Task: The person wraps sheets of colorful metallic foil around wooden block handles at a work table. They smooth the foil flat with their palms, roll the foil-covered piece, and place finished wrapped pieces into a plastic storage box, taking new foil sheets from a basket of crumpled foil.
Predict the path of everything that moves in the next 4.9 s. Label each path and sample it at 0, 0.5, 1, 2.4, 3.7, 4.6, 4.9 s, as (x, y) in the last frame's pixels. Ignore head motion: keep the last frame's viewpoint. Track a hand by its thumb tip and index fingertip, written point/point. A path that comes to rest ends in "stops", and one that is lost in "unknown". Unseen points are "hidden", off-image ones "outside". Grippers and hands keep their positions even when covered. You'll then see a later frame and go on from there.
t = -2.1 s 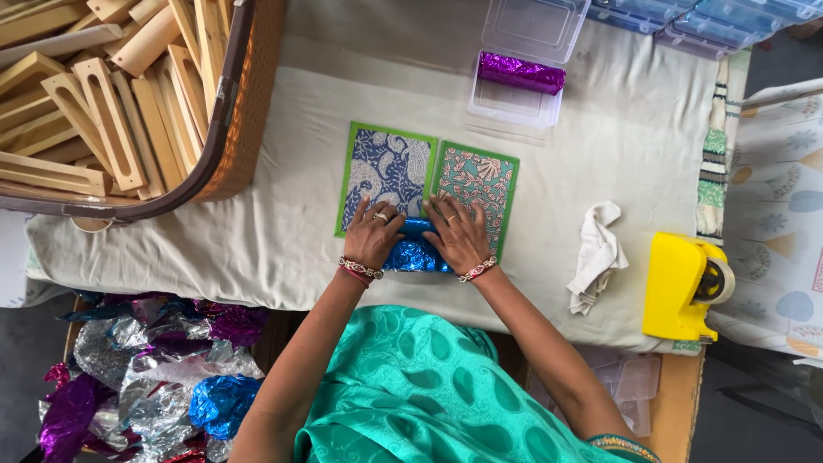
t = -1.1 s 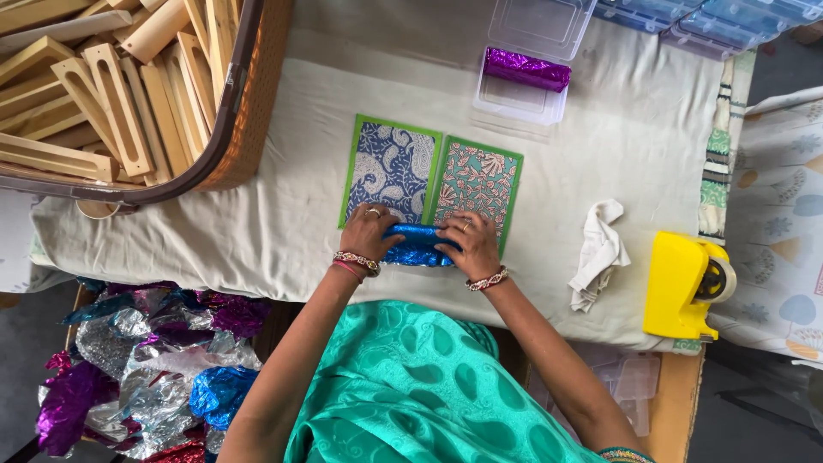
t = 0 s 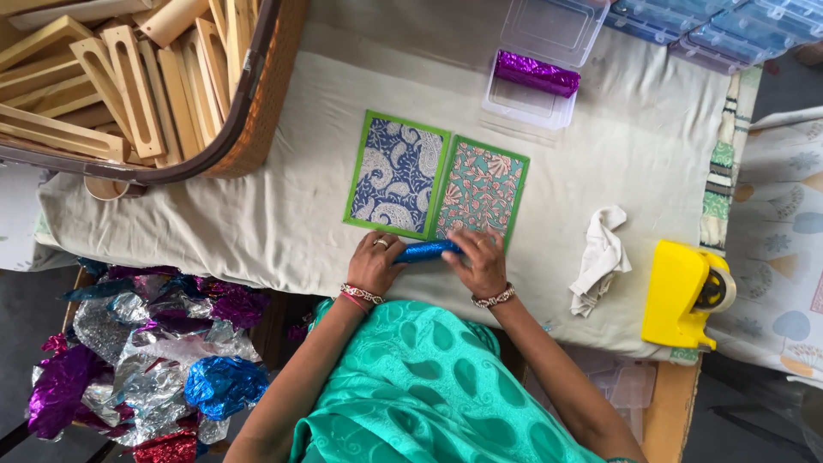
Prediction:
blue foil-wrapped block: (426, 251) (435, 251) (428, 254) (411, 230) (438, 241) (494, 172) (540, 99)
left hand: (405, 264)/(404, 245) (403, 266)/(402, 247) (401, 269)/(400, 243) (434, 215)/(423, 207) (430, 233)/(425, 227) (456, 194)/(450, 192) (427, 193)/(427, 193)
right hand: (443, 253)/(447, 233) (466, 255)/(476, 224) (451, 263)/(449, 241) (427, 257)/(421, 250) (455, 267)/(450, 251) (504, 193)/(513, 168) (554, 121)/(562, 94)

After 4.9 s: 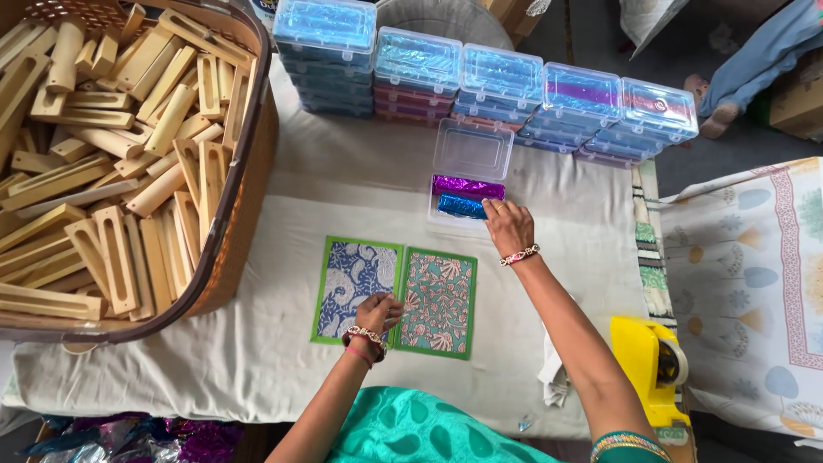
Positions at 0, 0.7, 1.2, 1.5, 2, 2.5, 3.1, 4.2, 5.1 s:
blue foil-wrapped block: (468, 207) (461, 197) (465, 196) (465, 194) (465, 191) (462, 196) (467, 208) stops
left hand: (392, 296)/(393, 296) (411, 240)/(406, 234) (431, 236)/(429, 210) (423, 234)/(430, 209) (432, 225)/(431, 192) (419, 217)/(428, 187) (357, 334)/(350, 304) (245, 344)/(233, 321) (55, 231)/(59, 220)
right hand: (485, 222)/(485, 201) (476, 200)/(469, 190) (472, 198)/(467, 187) (473, 197)/(467, 186) (485, 210)/(490, 193) (493, 211)/(495, 204) (435, 297)/(435, 277) (446, 305)/(459, 289) (443, 303)/(454, 287)

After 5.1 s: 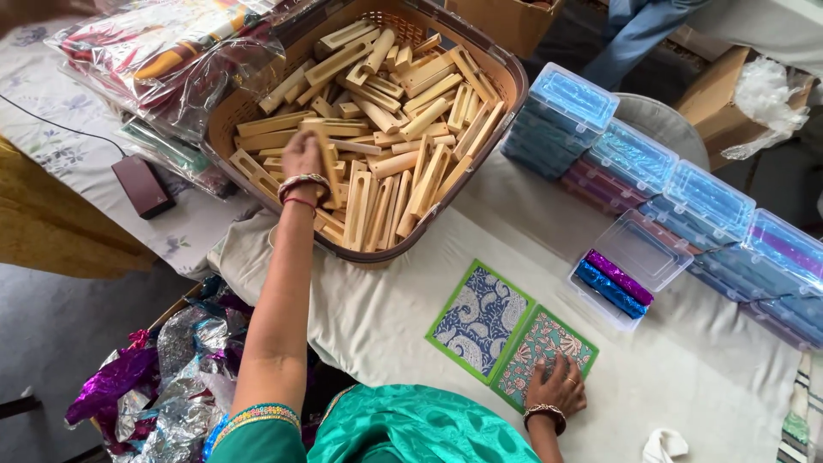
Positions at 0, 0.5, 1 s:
slotted wooden block: (325, 167) (328, 172) (300, 162)
left hand: (322, 141)/(325, 136) (338, 129)/(342, 145) (318, 158)/(314, 139)

